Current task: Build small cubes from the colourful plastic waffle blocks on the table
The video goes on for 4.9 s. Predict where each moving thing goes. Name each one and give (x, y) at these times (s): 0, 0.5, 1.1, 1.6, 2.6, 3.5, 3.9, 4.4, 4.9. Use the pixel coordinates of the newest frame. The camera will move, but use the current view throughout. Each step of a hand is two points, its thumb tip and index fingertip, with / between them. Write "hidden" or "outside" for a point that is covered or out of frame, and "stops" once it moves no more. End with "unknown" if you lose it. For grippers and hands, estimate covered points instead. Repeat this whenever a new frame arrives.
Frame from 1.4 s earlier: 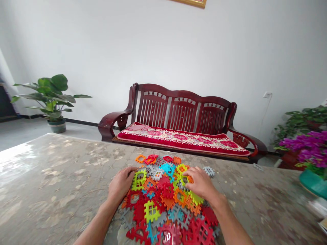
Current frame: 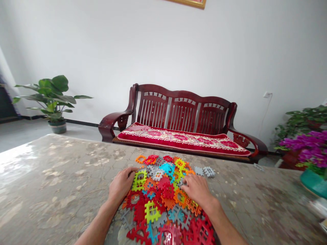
grey openwork waffle block: (183, 182) (182, 184) (184, 180) (184, 179) (194, 171) (196, 171) (214, 166) (210, 169) (209, 170)
right hand: (185, 185)/(185, 185) (188, 178)/(187, 184) (184, 185)/(186, 180) (184, 179)/(185, 182) (191, 175)/(193, 169) (196, 174)/(197, 167) (213, 168)/(216, 164) (212, 172)/(215, 166) (210, 174)/(213, 168)

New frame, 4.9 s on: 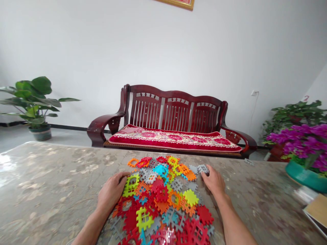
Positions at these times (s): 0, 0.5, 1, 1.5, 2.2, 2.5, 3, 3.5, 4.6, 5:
grey window waffle block: (151, 178) (151, 178) (151, 178) (151, 178) (151, 178) (151, 178) (151, 178) (151, 178) (152, 186) (152, 189)
right hand: (204, 172)/(206, 166) (192, 170)/(189, 169) (187, 174)/(184, 175) (195, 171)/(192, 168) (197, 176)/(188, 174) (193, 177)/(189, 177) (188, 174)/(187, 176) (181, 185)/(178, 182) (160, 190)/(150, 187) (160, 189)/(152, 188)

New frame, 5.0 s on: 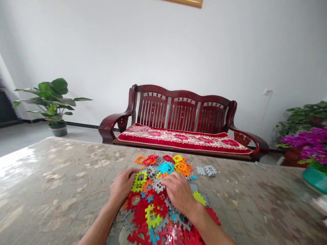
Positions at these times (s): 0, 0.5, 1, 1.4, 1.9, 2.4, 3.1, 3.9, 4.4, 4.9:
grey window waffle block: (159, 186) (181, 167) (184, 172) (183, 173) (208, 161) (214, 166) (211, 169) stops
right hand: (167, 186)/(160, 185) (186, 170)/(183, 161) (187, 175)/(185, 166) (186, 177)/(183, 168) (208, 164)/(209, 159) (215, 170)/(218, 166) (213, 171)/(215, 167) (199, 168)/(197, 162) (170, 188)/(168, 174) (181, 175)/(177, 167)

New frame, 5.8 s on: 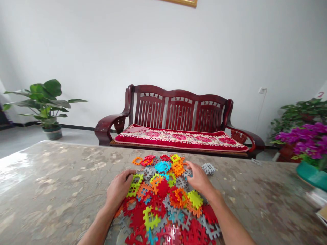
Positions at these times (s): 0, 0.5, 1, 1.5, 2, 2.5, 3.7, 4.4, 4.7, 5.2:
grey lattice waffle block: (188, 172) (195, 165) (198, 165) (200, 165) (199, 164) (200, 165) (209, 168) stops
right hand: (191, 177)/(185, 162) (197, 169)/(194, 157) (203, 168)/(200, 158) (204, 168)/(202, 158) (204, 168)/(201, 158) (204, 167)/(202, 158) (206, 180)/(207, 170) (206, 186)/(205, 176) (206, 184)/(205, 175) (208, 182)/(207, 171)

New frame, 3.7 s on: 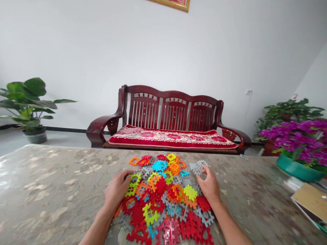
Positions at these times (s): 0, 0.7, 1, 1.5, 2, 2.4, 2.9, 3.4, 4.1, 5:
solid grey waffle block: (194, 167) (194, 167) (194, 167) (194, 167) (194, 167) (194, 167) (190, 166) (190, 165) (188, 163) (198, 163)
right hand: (200, 175)/(201, 166) (201, 181)/(199, 172) (201, 180)/(199, 171) (202, 178)/(201, 167) (202, 179)/(200, 170) (200, 172)/(197, 167) (191, 170)/(188, 163) (190, 167)/(189, 162) (190, 167)/(187, 159) (203, 160)/(205, 151)

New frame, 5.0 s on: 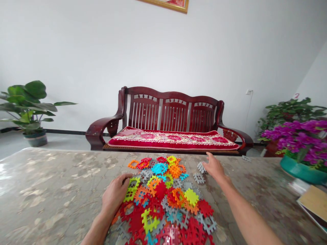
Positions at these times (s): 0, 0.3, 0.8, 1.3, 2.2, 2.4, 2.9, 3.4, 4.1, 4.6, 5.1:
solid lime green waffle block: (191, 197) (191, 197) (191, 197) (191, 197) (191, 197) (191, 197) (191, 197) (190, 195) (214, 181) (210, 179) (209, 178)
grey cut-out waffle block: (199, 178) (199, 178) (197, 177) (196, 177) (197, 177) (194, 178) stops
right hand: (204, 162)/(206, 153) (204, 176)/(200, 173) (204, 184)/(199, 178) (203, 183)/(199, 178) (203, 182)/(200, 179) (201, 183)/(197, 179) (200, 184)/(195, 181) (188, 202)/(185, 183) (210, 183)/(214, 171) (209, 182)/(212, 171) (209, 182)/(211, 172)

